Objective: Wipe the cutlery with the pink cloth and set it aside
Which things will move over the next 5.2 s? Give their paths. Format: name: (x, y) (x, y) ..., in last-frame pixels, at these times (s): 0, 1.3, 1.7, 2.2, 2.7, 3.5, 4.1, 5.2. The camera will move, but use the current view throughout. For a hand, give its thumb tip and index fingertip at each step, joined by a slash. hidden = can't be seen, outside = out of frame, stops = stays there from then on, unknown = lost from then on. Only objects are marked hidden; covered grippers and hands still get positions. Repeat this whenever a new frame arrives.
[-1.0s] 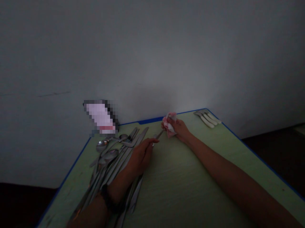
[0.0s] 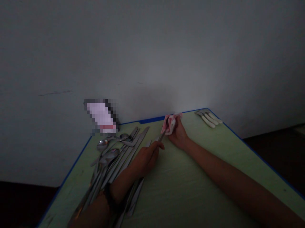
pink and white cloth: (170, 124) (167, 122) (165, 124) (167, 123) (166, 124) (169, 124) (164, 130) (180, 142)
round steel spoon: (162, 136) (161, 135) (161, 138) (163, 139) (162, 140) (163, 138) (164, 129) (152, 131)
left hand: (159, 149)/(163, 150) (158, 150)/(163, 149) (159, 153)/(165, 150) (160, 154)/(165, 151) (161, 155)/(165, 155) (159, 150)/(159, 144) (152, 139)/(152, 141) (128, 129)/(133, 140)
right hand: (175, 115)/(171, 119) (172, 118)/(169, 117) (166, 124)/(166, 123) (170, 120)/(170, 119) (166, 121)/(166, 121) (167, 120)/(168, 121) (162, 129)/(163, 131) (179, 142)/(179, 142)

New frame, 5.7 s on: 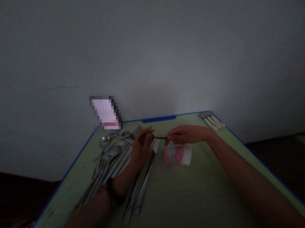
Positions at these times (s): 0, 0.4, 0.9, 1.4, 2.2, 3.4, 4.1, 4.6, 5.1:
pink and white cloth: (178, 155) (178, 155) (178, 155) (178, 155) (170, 151) (160, 140) stops
round steel spoon: (161, 137) (197, 119) (198, 124) (202, 124) stops
steel spoon: hidden hidden hidden hidden (127, 136) (131, 134) (156, 128) (138, 129) (140, 127)
steel table knife: (147, 174) (147, 174) (147, 174) (147, 174) (144, 173) (134, 164) stops
steel table knife: (136, 184) hidden hidden hidden (133, 185) (126, 175) stops
left hand: (151, 134)/(152, 133) (161, 144)/(164, 140) (161, 145)/(163, 140) (162, 146)/(164, 142) (153, 164)/(146, 163) (122, 140)/(122, 140) (150, 136)/(152, 136) (128, 135)/(128, 132) (117, 162)/(121, 154)
right hand: (169, 141)/(167, 147) (200, 122)/(199, 123) (203, 124)/(202, 121) (205, 123)/(205, 121) (170, 147)/(174, 143) (166, 133)/(167, 133) (162, 136)/(165, 128) stops

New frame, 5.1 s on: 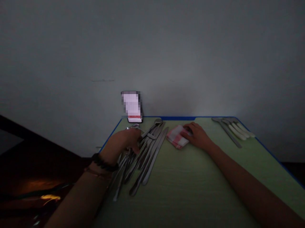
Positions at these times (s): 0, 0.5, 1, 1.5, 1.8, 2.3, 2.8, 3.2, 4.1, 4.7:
pink and white cloth: (179, 137) (179, 137) (179, 137) (178, 137) (182, 134) (184, 131) (187, 128) (196, 125) (194, 122) (188, 129)
round steel spoon: hidden hidden hidden (144, 133) (155, 140) (171, 162) (171, 153) (170, 156) (178, 137) (180, 139)
left hand: (138, 151)/(141, 145) (140, 137)/(143, 135) (153, 126)/(151, 121) (150, 112)/(149, 113) (161, 115)/(163, 119) (174, 152)/(175, 139) (173, 152)/(170, 145) (170, 161)/(165, 160) (180, 139)/(183, 145) (182, 144)/(182, 149)
right hand: (182, 134)/(183, 128) (183, 133)/(183, 129) (183, 133)/(183, 129) (182, 134)/(183, 129) (188, 131)/(185, 125) (191, 128)/(189, 122) (191, 125)/(194, 121) (199, 120)/(199, 119) (206, 115)/(193, 118) (187, 130)/(184, 129)

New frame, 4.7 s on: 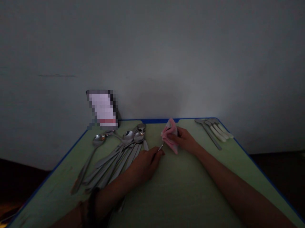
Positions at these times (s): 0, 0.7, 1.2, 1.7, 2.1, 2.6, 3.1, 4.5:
pink and white cloth: (170, 135) (175, 130) (170, 134) stops
right hand: (168, 136)/(166, 134) (176, 127)/(171, 129) (168, 137)/(167, 137) (168, 133)/(167, 139) (168, 135)/(167, 138) (166, 139)/(167, 138) (167, 137)/(167, 138) (167, 135)/(166, 138)

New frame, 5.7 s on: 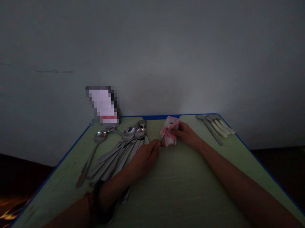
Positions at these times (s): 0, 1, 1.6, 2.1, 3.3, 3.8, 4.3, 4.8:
pink and white cloth: (170, 130) (176, 127) (175, 126) (176, 127) (167, 130) (178, 124) (179, 125) (170, 129)
round steel spoon: (160, 142) (165, 138) (163, 140) (165, 138) (163, 136) (164, 141) (165, 141) (163, 137)
left hand: (160, 145)/(163, 149) (161, 145)/(165, 149) (162, 146)/(165, 150) (162, 147)/(165, 152) (159, 153)/(161, 155) (155, 157)/(154, 164) (160, 151)/(155, 165) (160, 150)/(156, 162)
right hand: (170, 132)/(168, 127) (179, 130)/(178, 126) (177, 124)/(172, 122) (174, 128)/(172, 124) (170, 124)/(166, 125) (175, 125)/(177, 117) (180, 118)/(175, 123) (172, 123)/(165, 125)

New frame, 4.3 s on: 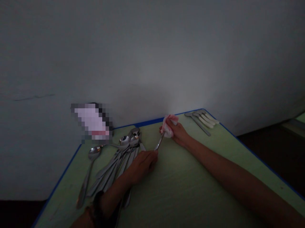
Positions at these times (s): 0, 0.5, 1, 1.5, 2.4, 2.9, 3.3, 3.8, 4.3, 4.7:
pink and white cloth: (169, 125) (161, 131) (173, 121) (168, 125) (164, 128) (169, 125) (168, 126) (160, 134) (167, 127) (166, 127)
left hand: (155, 154)/(153, 167) (155, 153)/(153, 164) (154, 153)/(153, 166) (156, 154)/(153, 168) (156, 159)/(155, 164) (154, 156)/(150, 169) (155, 156)/(152, 168) (156, 156)/(154, 164) (157, 152)/(153, 165) (157, 153)/(156, 161)
right hand: (168, 120)/(165, 125) (161, 125)/(156, 129) (179, 113)/(174, 112) (168, 124)/(166, 124) (162, 121)/(160, 128) (166, 125)/(165, 119) (164, 121)/(164, 123) (159, 127)/(155, 136) (166, 121)/(163, 123) (164, 121)/(161, 125)

